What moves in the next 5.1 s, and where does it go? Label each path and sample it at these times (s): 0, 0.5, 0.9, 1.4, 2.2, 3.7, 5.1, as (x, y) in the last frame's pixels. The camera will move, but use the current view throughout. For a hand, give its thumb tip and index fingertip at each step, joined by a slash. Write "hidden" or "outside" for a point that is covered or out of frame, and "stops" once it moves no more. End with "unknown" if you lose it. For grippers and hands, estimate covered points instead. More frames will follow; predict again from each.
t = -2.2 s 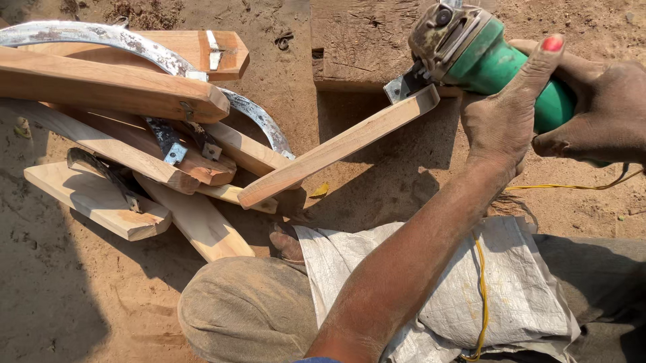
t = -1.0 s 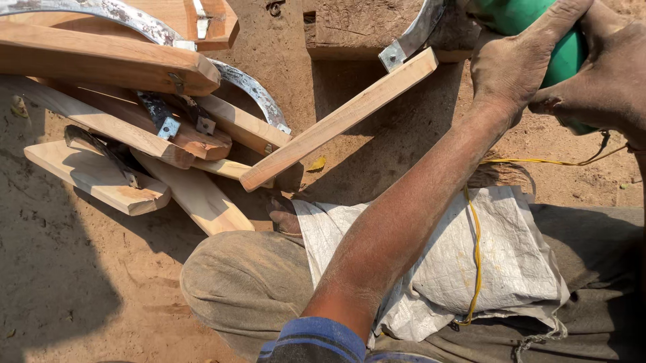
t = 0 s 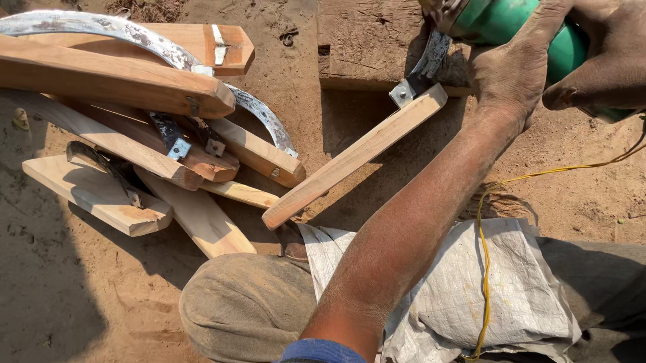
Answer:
green angle grinder: (510, 22) (563, 31) (512, 49) (508, 29) (511, 25) (526, 78) (480, 122)
wooden board with curved metal blade: (355, 156) (355, 156) (355, 156) (355, 156) (355, 156) (164, 115) (224, 110)
left hand: (561, 1)/(551, 42) outside/(557, 37) (575, 42)/(558, 45) (570, 24)/(551, 27) (603, 25)/(565, 43) (188, 105)/(176, 83) (181, 84)/(187, 70)
right hand: (546, 110)/(540, 26) (552, 102)/(533, 31) (563, 125)/(544, 40) (555, 112)/(564, 40) (518, 112)/(549, 63) (510, 149)/(539, 70) (494, 183)/(492, 103)

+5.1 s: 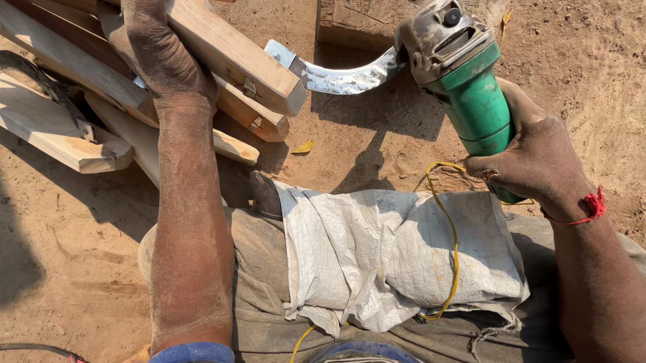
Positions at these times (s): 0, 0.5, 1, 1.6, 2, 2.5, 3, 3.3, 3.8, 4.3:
green angle grinder: (470, 96) (472, 105) (483, 78) (464, 71) (483, 59) (486, 68) (470, 90) (465, 97) (440, 116) (437, 119)
wooden board with curved metal blade: (207, 35) hidden hidden outside outside (196, 13) (199, 12) (202, 15) (222, 34) (171, 12)
right hand: (473, 157)/(484, 78) (469, 176)/(481, 98) (472, 151)/(486, 75) (460, 137)/(477, 61) (474, 127)/(495, 55) (475, 141)/(490, 72) (466, 153)/(481, 86) (463, 160)/(476, 93) (449, 180)/(456, 109) (447, 177)/(453, 108)

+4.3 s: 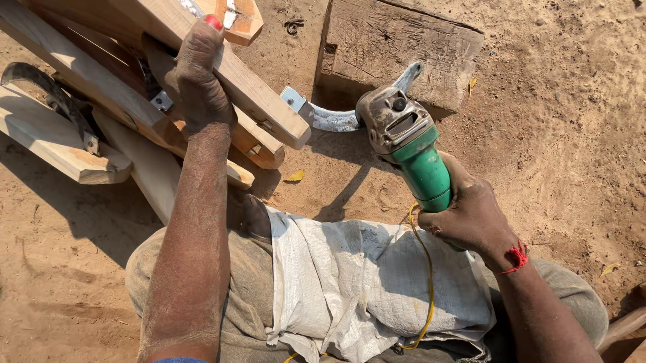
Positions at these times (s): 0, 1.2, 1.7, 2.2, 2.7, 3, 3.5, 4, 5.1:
green angle grinder: (416, 161) (391, 174) (386, 161) (421, 127) (391, 145) (404, 140) (399, 143) (378, 166) (447, 82)
wooden board with curved metal blade: (197, 52) (193, 22) (189, 15) (183, 25) (172, 15) (178, 15) (174, 12) (189, 13) (187, 6)
left hand: (206, 36)/(205, 20) (230, 22)/(188, 14) (229, 26)/(188, 9) (217, 33)/(202, 20) (220, 41)/(163, 10) (227, 35)/(166, 4) (229, 47)/(164, 10) (260, 59)/(175, 15) (262, 66)/(178, 3)
right hand: (424, 213)/(429, 153) (386, 237)/(400, 172) (379, 223)/(393, 164) (414, 187)/(429, 136) (393, 204)/(405, 156) (398, 199)/(412, 147) (396, 200)/(409, 149) (377, 226)/(391, 173) (446, 142)/(463, 97)

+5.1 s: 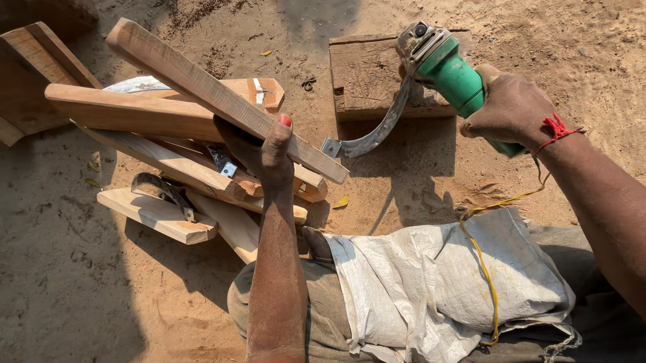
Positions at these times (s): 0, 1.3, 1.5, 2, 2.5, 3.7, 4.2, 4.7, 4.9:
green angle grinder: (454, 81) (471, 131) (475, 124) (510, 95) (460, 116) (462, 97) (455, 151) stops
wooden board with curved metal blade: (230, 103) (482, 257) (482, 257) (479, 243) (257, 121) (242, 112) (297, 134) (304, 135) (306, 136)
left hand: (288, 124)/(224, 102) (485, 251)/(486, 243) (485, 249)/(486, 241) (451, 233)/(419, 195) (290, 123)/(244, 101) (260, 106)/(252, 104) (260, 107)/(264, 106) unknown
right hand: (472, 133)/(475, 88) (496, 179)/(485, 126) (496, 174)/(491, 122) (511, 150)/(517, 108) (472, 167)/(466, 118) (472, 153)/(472, 108) (474, 200)/(470, 148) (467, 203)/(465, 156) (467, 202)/(464, 154)

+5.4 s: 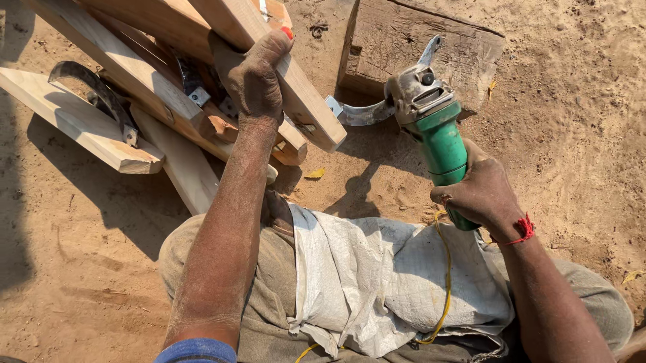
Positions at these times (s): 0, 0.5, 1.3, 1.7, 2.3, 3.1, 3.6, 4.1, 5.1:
green angle grinder: (439, 139) (450, 138) (498, 73) (499, 142) (469, 151) (580, 126) outside (631, 118) hidden
wooden board with curved metal blade: (268, 52) (306, 70) (307, 59) (441, 244) (458, 242) (518, 43) (368, 79) outside hidden
left hand: (281, 36)/(247, 18) (319, 54)/(318, 39) (346, 64)/(311, 27) (455, 248)/(461, 243) (460, 252)/(465, 243) (442, 153)/(392, 69) (395, 91)/(349, 32) outside outside
right hand: (441, 188)/(450, 145) (441, 191)/(451, 151) (495, 141)/(506, 105) (507, 205)/(507, 155) (484, 206)/(483, 155) (544, 158)/(549, 148) (590, 165)/(604, 147) (580, 153)/(595, 132) unknown

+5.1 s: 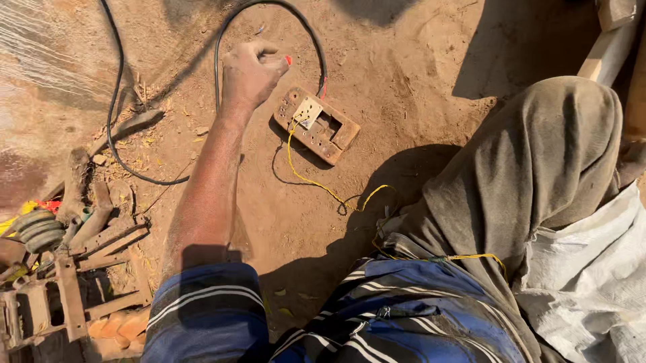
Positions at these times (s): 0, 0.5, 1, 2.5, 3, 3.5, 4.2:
thin yellow power wire: (348, 207) (343, 199) outside stops
left hand: (286, 62)/(278, 54) (283, 150)/(271, 147) (345, 151)/(336, 123) unknown

